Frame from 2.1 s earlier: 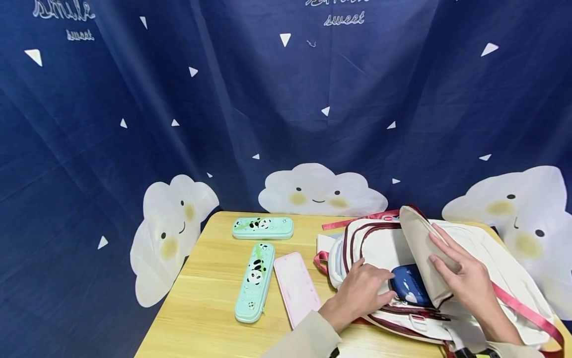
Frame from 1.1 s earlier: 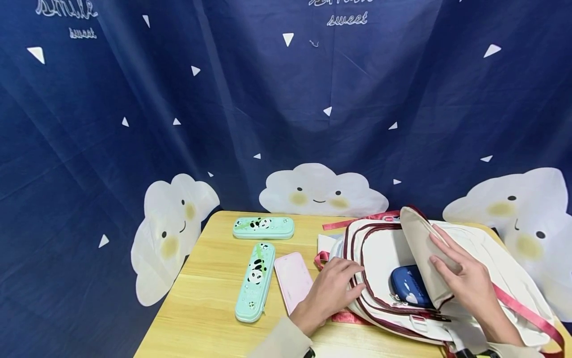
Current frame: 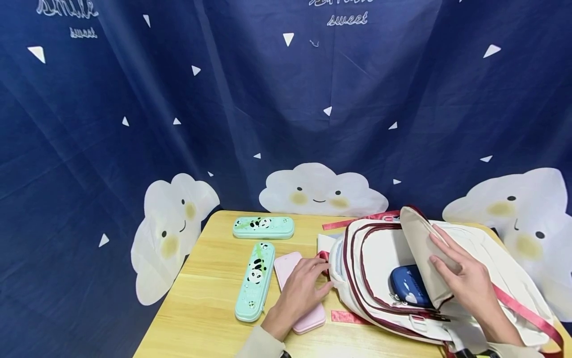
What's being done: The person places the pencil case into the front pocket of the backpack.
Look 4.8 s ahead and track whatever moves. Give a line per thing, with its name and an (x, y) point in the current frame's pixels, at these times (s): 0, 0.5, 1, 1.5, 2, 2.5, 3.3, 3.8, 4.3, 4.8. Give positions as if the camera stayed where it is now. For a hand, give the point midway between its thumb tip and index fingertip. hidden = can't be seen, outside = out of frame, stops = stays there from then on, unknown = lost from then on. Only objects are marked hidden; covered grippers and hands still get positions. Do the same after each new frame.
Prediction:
mint green panda pencil case: (256, 281) (256, 281) (256, 281) (256, 281) (256, 281) (256, 281) (259, 276) (256, 276) (250, 275) (251, 269)
left hand: (331, 275) (314, 275) (297, 278) (283, 280) (268, 284) (260, 289) (251, 294) (245, 293) (237, 290) (239, 285)

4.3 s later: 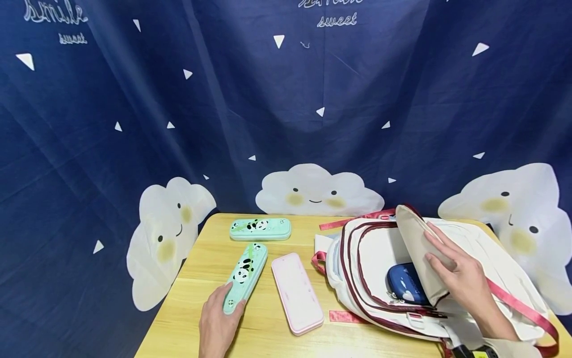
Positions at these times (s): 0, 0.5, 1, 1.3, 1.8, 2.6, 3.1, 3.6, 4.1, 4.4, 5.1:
mint green panda pencil case: (245, 277) (246, 272) (257, 267) (264, 264) (277, 264) (306, 256) (322, 251) (338, 246) (351, 246) (358, 246) (369, 247)
left hand: (234, 293) (236, 287) (247, 280) (254, 277) (267, 278) (292, 269) (309, 264) (324, 258) (338, 256) (344, 255) (356, 255)

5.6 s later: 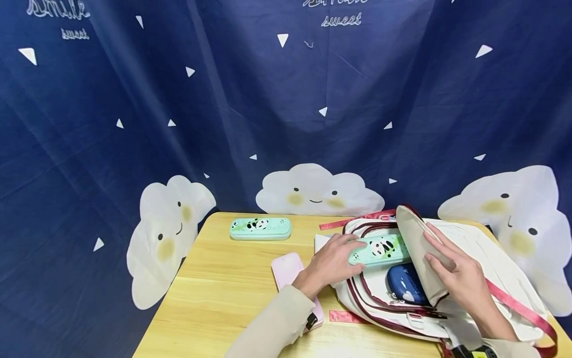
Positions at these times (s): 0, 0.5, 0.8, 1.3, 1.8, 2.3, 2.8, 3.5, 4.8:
mint green panda pencil case: (380, 250) (384, 250) (385, 250) (383, 251) (380, 251) (381, 251) (388, 250) (393, 250) (394, 250)
left hand: (365, 256) (371, 255) (371, 255) (367, 256) (359, 256) (359, 254) (371, 252) (382, 250) (380, 250)

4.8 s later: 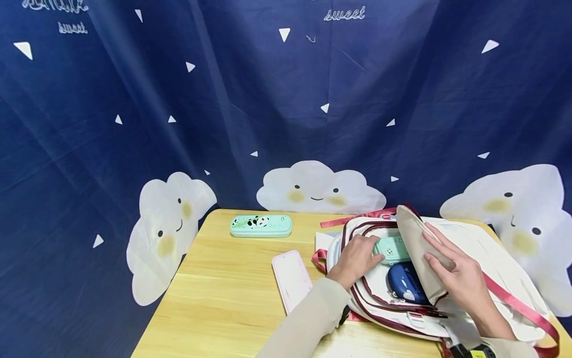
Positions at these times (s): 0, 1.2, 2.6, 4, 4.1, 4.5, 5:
pink pencil case: (293, 281) (293, 281) (293, 281) (293, 281) (293, 281) (293, 281) (300, 292)
left hand: (381, 249) (385, 252) (376, 243) (340, 263) (338, 266) (327, 272) (311, 273)

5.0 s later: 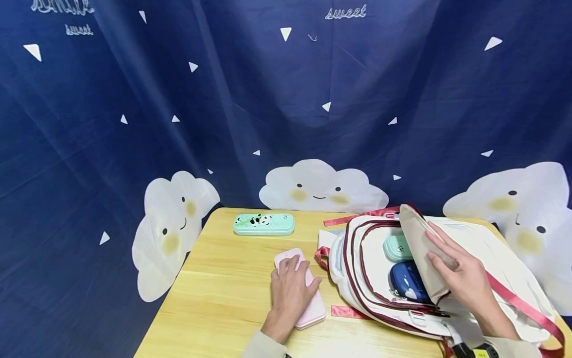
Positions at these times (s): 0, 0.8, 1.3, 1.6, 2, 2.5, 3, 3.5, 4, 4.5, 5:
pink pencil case: (299, 287) (298, 286) (291, 280) (289, 279) (289, 277) (288, 274) (284, 274) (283, 272) (280, 270) (279, 264) (289, 257)
left hand: (313, 271) (311, 275) (302, 272) (301, 273) (300, 275) (288, 285) (277, 290) (275, 290) (271, 287) (268, 281) (276, 272)

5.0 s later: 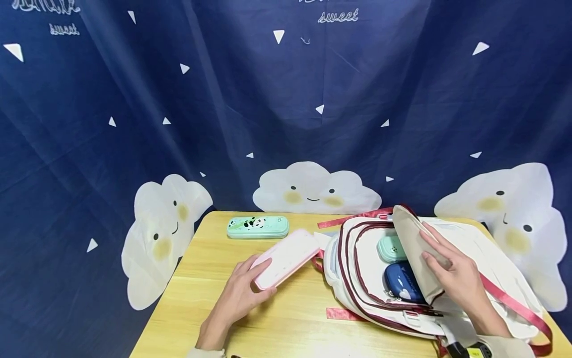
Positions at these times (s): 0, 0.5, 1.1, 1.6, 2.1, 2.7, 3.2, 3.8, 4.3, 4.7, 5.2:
pink pencil case: (285, 261) (306, 257) (343, 262) (367, 271) (377, 274) (383, 274) (395, 275) stops
left hand: (271, 276) (290, 273) (323, 274) (345, 281) (356, 283) (365, 282) (386, 285) (392, 283) (378, 278) stops

